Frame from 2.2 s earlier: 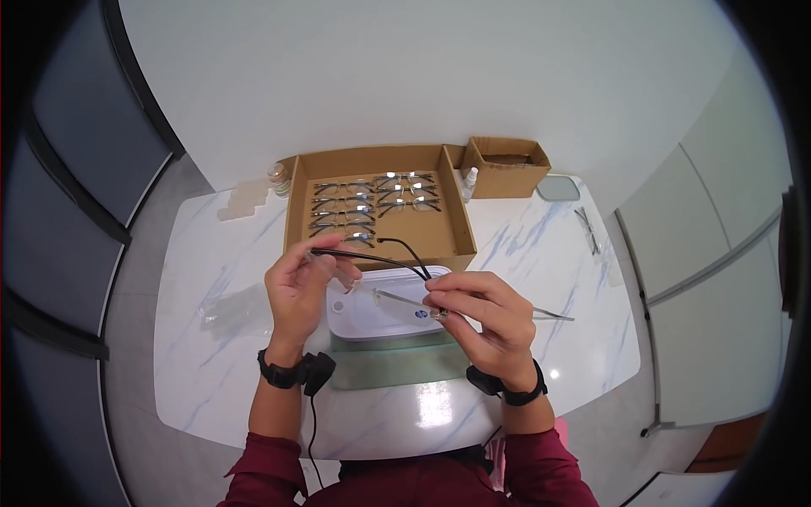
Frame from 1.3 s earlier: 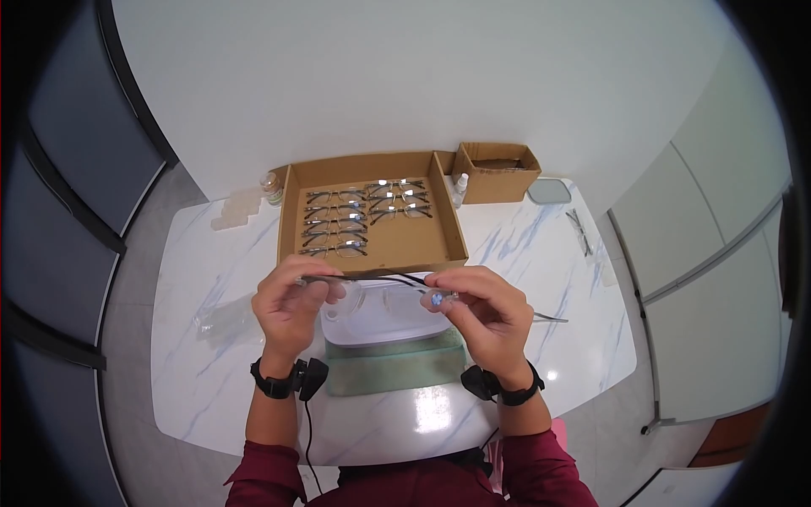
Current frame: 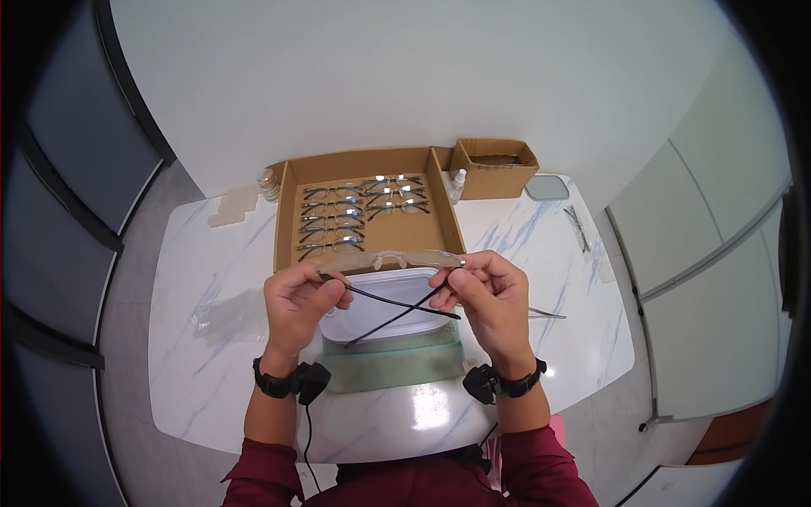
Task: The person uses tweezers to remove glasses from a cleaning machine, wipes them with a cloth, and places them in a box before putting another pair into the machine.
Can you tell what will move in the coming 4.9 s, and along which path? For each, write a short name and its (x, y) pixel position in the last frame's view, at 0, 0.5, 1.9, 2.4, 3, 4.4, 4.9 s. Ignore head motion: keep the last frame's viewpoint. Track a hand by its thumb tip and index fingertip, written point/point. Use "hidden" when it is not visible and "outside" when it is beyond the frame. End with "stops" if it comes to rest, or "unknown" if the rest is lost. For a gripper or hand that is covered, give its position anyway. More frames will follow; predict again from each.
rimless glasses with black arms: (390, 269) (403, 264) (393, 300) (387, 306) (389, 313) (399, 301) (403, 317)
left hand: (332, 281)/(339, 282) (351, 277)/(361, 271) (344, 306)/(358, 281) (331, 315)/(355, 296) (370, 309)/(372, 303) (362, 303)/(377, 291) (397, 329)/(395, 310)
right hand: (455, 276)/(447, 266) (459, 258)/(449, 247) (444, 284)/(432, 282) (440, 285)/(430, 285) (424, 309)/(415, 296) (442, 314)/(431, 290) (460, 328)/(447, 299)

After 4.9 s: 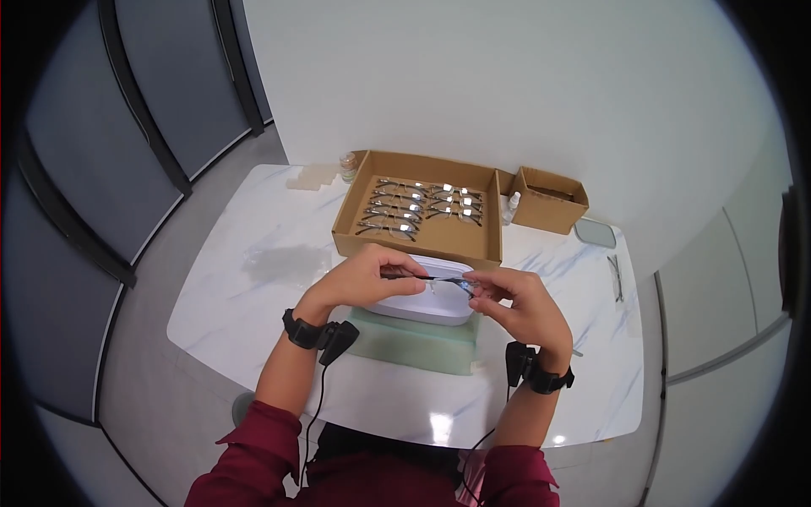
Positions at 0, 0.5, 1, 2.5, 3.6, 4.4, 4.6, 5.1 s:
rimless glasses with black arms: (428, 281) (456, 272) (430, 283) (455, 264) (457, 260) stops
left hand: (421, 289)/(424, 277) (449, 279)/(447, 267) (408, 298)/(412, 246) (349, 280)/(349, 316) (305, 260)/(315, 294) (314, 263)/(319, 288) stops
right hand: (474, 304)/(470, 276) (469, 289)/(469, 263) (442, 293)/(442, 283) (467, 272)/(471, 269) (469, 267)/(472, 263) stops

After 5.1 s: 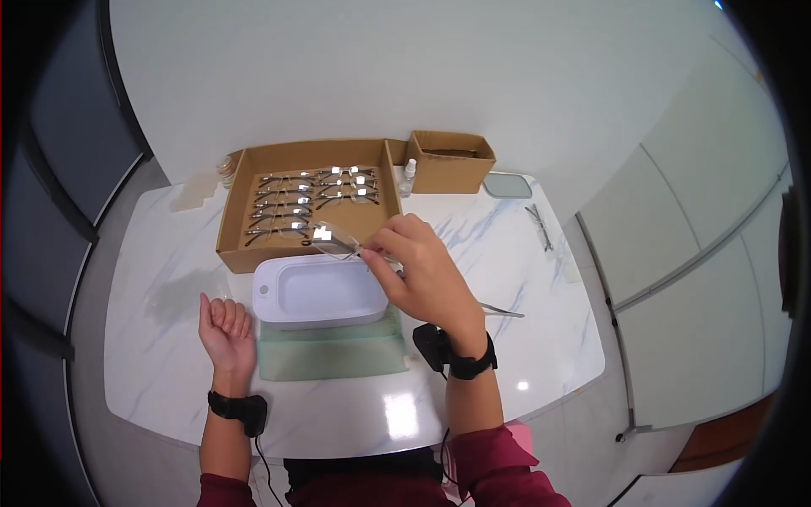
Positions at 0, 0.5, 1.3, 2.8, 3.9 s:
rimless glasses with black arms: (354, 251) (356, 252) (386, 236) (322, 366) (355, 358)
long metal tweezers: (488, 309) (488, 309) (488, 309) (488, 309) (516, 280)
left hand: (202, 292)/(217, 323) (206, 291)/(217, 322) (195, 294)/(216, 329) (214, 299)/(223, 331) (341, 366)/(342, 361)
right hand: (370, 257)/(372, 252) (371, 256)/(374, 251) (396, 248)/(402, 242) (452, 313)/(452, 294) (499, 305)/(500, 296)

